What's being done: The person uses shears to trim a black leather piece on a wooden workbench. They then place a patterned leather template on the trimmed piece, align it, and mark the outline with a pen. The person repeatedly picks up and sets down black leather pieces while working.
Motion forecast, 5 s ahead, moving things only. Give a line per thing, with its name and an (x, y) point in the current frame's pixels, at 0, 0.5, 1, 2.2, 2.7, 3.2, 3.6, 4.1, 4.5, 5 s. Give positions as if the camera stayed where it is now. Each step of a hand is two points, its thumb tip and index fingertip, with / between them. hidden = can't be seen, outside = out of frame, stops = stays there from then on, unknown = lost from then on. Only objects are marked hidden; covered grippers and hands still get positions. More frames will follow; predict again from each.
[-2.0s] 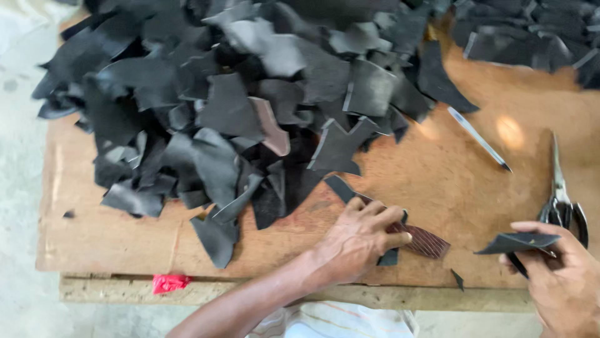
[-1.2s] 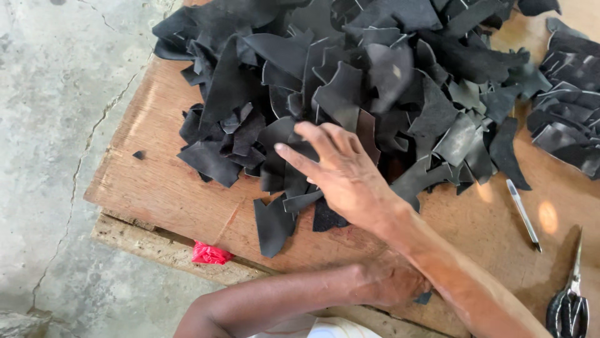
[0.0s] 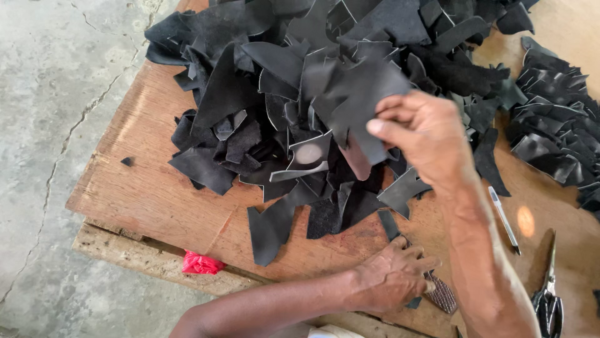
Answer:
brown patterned leather template: (440, 293) (431, 295) (433, 298) (414, 293) stops
rounded blue-grey leather scrap: (384, 100) (394, 114) stops
three-lobed grey leather scrap: (361, 99) (384, 60) stops
small notched black leather scrap: (309, 152) (304, 155) (466, 193) (461, 265) (473, 260) (388, 174) stops
black leather strip: hidden hidden hidden hidden hidden (468, 169) (464, 201) (463, 264) (456, 266) (439, 217)
left hand: (411, 296)/(414, 292) (401, 286)/(405, 280) (394, 296)/(415, 292) (386, 278)/(401, 277) (390, 283)/(403, 279) (396, 284)/(409, 279) (394, 280)/(404, 263) (391, 276)/(402, 259) (393, 278)/(408, 260) (394, 283)/(402, 266)
right hand: (372, 123)/(375, 109) (313, 174)/(314, 162) (477, 225)/(462, 215) (443, 283)/(454, 263) (451, 268)/(458, 255) (434, 177)/(456, 162) (456, 227)/(459, 210) (458, 291)/(465, 274) (456, 294)/(462, 279) (448, 248)/(444, 228)

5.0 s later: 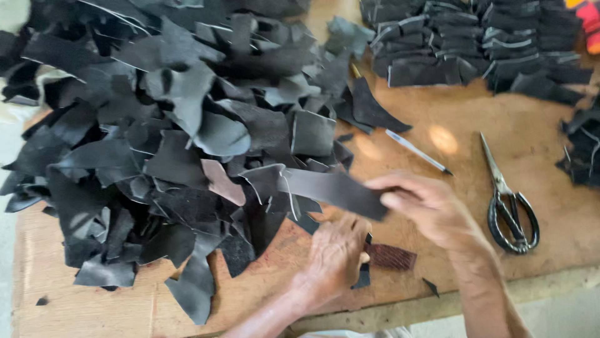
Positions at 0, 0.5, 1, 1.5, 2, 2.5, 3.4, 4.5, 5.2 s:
brown patterned leather template: (390, 257) (398, 254) (406, 252) (403, 248) (401, 244) (407, 247) (402, 250) (403, 250) (409, 247)
three-lobed grey leather scrap: (187, 94) (187, 94) (187, 94) (192, 80) hidden hidden hidden hidden hidden
black leather strip: (333, 191) (242, 214) stops
hook-shaped black leather piece: hidden hidden hidden hidden hidden (266, 44) (288, 57) (289, 153) (283, 177)
left hand: (366, 256)/(362, 238) (374, 254)/(372, 233) (379, 247)/(383, 233) (384, 239)/(385, 224) (380, 237)/(383, 217) (382, 246)/(383, 226) (369, 248)/(375, 230) (372, 248)/(377, 229) (387, 239)/(389, 225)
right hand: (384, 203)/(372, 186) (299, 95)/(279, 80) (314, 136)/(305, 105) (235, 149)/(210, 129) (150, 164)/(143, 129) (257, 42)/(250, 30) (330, 73)/(332, 57) (331, 147)/(322, 133) (208, 185)/(183, 171)

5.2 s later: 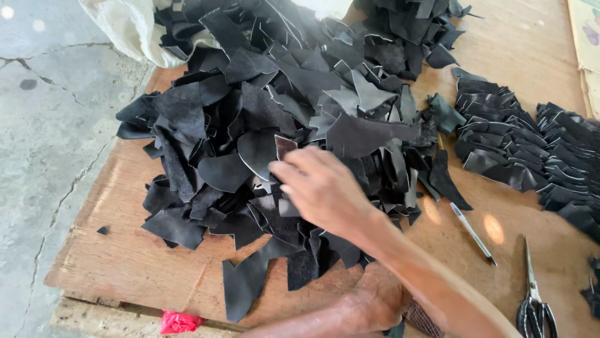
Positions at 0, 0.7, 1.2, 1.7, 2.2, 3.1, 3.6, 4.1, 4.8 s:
hook-shaped black leather piece: (350, 209) (340, 236) stops
large pointed dark grey leather piece: hidden hidden hidden hidden hidden (323, 26) (414, 62) (373, 124) (373, 124)
shield-shaped black leather scrap: hidden hidden hidden hidden hidden (301, 206) (301, 206) (301, 206) (336, 200)
left hand: (402, 303)/(408, 290) (411, 295)/(414, 281) (403, 305)/(406, 295) (406, 287)/(413, 272) (399, 300)/(411, 284) (409, 298)/(411, 286) (395, 303)/(400, 285) (395, 303)/(403, 282) (389, 305)/(392, 286)
right hand: (287, 188)/(277, 166) (362, 216)/(355, 201) (377, 208)/(367, 191) (276, 158)/(274, 127) (294, 174)/(283, 149) (341, 15)/(343, 8) (417, 74)/(421, 56) (333, 177)/(340, 164) (355, 208)/(360, 200)

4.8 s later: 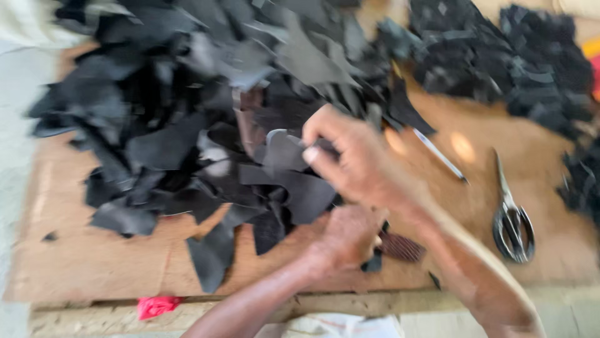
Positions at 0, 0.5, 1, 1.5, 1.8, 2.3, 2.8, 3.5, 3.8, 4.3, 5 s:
brown patterned leather template: (401, 248) (391, 251) stops
shield-shaped black leather scrap: (289, 152) (418, 195) (395, 214) (389, 240) (385, 240) (388, 245) (406, 240) (280, 128) (280, 128) hidden hidden
left hand: (376, 243)/(375, 225) (365, 246)/(371, 222) (361, 247)/(365, 225) (357, 249)/(364, 225) (356, 248)/(364, 220) (357, 247)/(363, 223) (360, 249)/(366, 225) (364, 250)/(368, 232) (363, 250)/(368, 232) (354, 250)/(354, 237) (373, 250)/(373, 232)
right hand: (312, 156)/(315, 146) (432, 190)/(436, 172) (417, 216)/(423, 206) (405, 243)/(404, 232) (403, 242)/(399, 232) (411, 252)/(404, 244) (429, 236)/(426, 233) (374, 149)/(386, 130) (358, 144)/(380, 113) (275, 164)/(257, 141) (305, 132)/(308, 110)

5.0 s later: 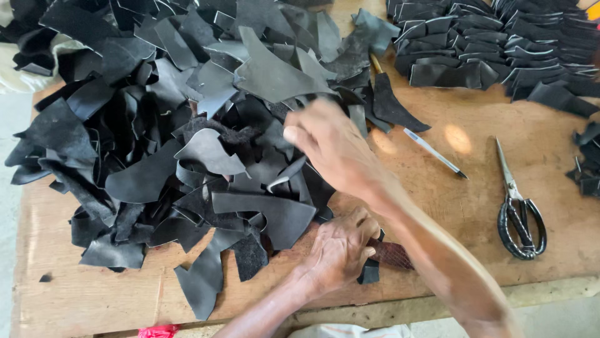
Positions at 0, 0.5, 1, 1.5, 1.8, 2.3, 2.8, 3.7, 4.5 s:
brown patterned leather template: (391, 254) (391, 254) (398, 254) (399, 254) (398, 253) (400, 253) (399, 253) (407, 252) (405, 246)
large pointed dark grey leather piece: (274, 75) (258, 70) hidden hidden hidden hidden hidden hidden hidden
angular dark grey leather scrap: hidden hidden (295, 52) (282, 71) (291, 79) (291, 79) (291, 79) (291, 79) hidden
folded black leather scrap: hidden hidden (327, 106) (324, 119) (339, 118) (363, 115) (371, 172) (376, 165) hidden
broad dark grey leather piece: hidden hidden hidden hidden hidden hidden hidden (262, 12) outside
left hand: (374, 254)/(372, 236) (375, 253)/(372, 239) (377, 251)/(372, 237) (377, 252)/(374, 238) (377, 250)/(374, 236) (376, 250)/(373, 237) (374, 251)/(371, 238) (383, 248)/(381, 235) (385, 241)/(383, 231)
right hand: (288, 143)/(289, 120) (283, 94)/(278, 73) (331, 78)/(315, 57) (322, 90)/(317, 77) (299, 128)/(319, 99) (354, 113)/(342, 92) (368, 176)/(350, 163) (360, 148)/(351, 126) outside

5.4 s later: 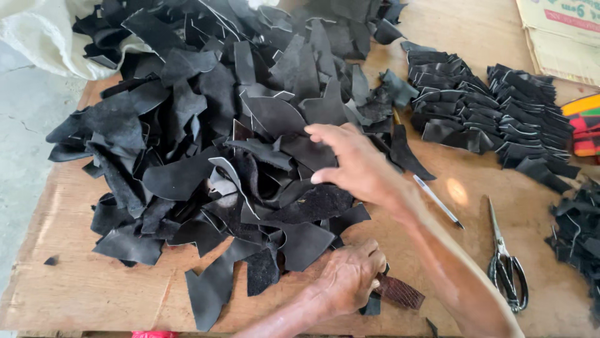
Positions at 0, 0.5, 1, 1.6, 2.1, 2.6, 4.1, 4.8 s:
brown patterned leather template: (399, 292) (393, 292) (389, 293) (384, 298) stops
triangular black leather scrap: (311, 153) (354, 164) (408, 246) (382, 281) (383, 281) (381, 281) (384, 282) (385, 296)
left hand: (378, 284)/(377, 270) (369, 286)/(373, 262) (360, 285)/(366, 255) (352, 290)/(355, 263) (354, 289)/(359, 270) (352, 289)/(366, 263) (350, 289)/(363, 264) (355, 286)/(363, 259)
right hand: (315, 175)/(310, 130) (356, 167)/(369, 150) (429, 248)/(433, 238) (402, 290)/(402, 277) (403, 293)/(401, 277) (404, 294)/(401, 279) (406, 295)/(404, 281) (406, 310)/(397, 289)

